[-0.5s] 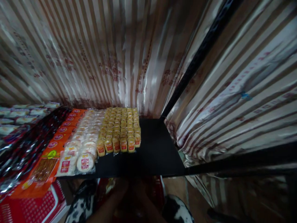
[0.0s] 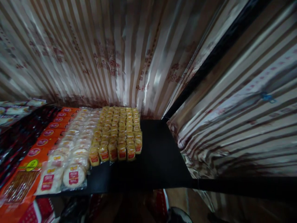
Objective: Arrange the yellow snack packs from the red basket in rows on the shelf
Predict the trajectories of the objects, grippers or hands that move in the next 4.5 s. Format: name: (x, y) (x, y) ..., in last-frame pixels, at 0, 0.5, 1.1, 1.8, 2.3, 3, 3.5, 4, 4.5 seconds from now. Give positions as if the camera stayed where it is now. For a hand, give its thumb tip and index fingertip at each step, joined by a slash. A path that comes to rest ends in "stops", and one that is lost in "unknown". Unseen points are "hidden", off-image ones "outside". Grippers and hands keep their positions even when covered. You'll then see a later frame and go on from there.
yellow snack pack: hidden hidden (147, 173) (139, 153) (140, 151) (139, 149) stops

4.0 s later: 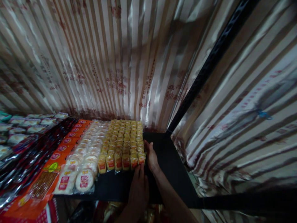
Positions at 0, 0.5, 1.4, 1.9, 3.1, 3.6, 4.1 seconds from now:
right hand: (153, 142)/(144, 140) (154, 140)/(144, 139) (149, 136)/(141, 134) (149, 130)/(142, 128) (123, 215)/(118, 210) (122, 207)/(118, 206) outside/(140, 210)

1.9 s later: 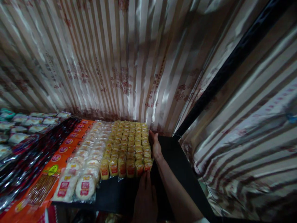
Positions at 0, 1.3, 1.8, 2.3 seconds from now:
right hand: (156, 134)/(147, 131) outside/(120, 221) (124, 218)/(121, 217) outside

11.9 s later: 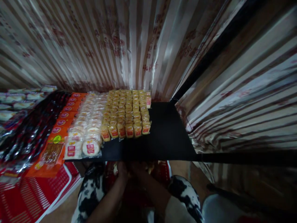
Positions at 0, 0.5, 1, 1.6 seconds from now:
yellow snack pack: hidden (136, 174) (149, 183) (159, 192)

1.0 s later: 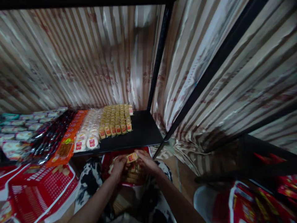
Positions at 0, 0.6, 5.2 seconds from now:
yellow snack pack: (132, 157) (134, 153) (132, 112)

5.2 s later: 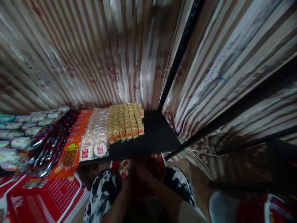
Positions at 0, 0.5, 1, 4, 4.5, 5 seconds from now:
yellow snack pack: hidden hidden (139, 166) (143, 114) stops

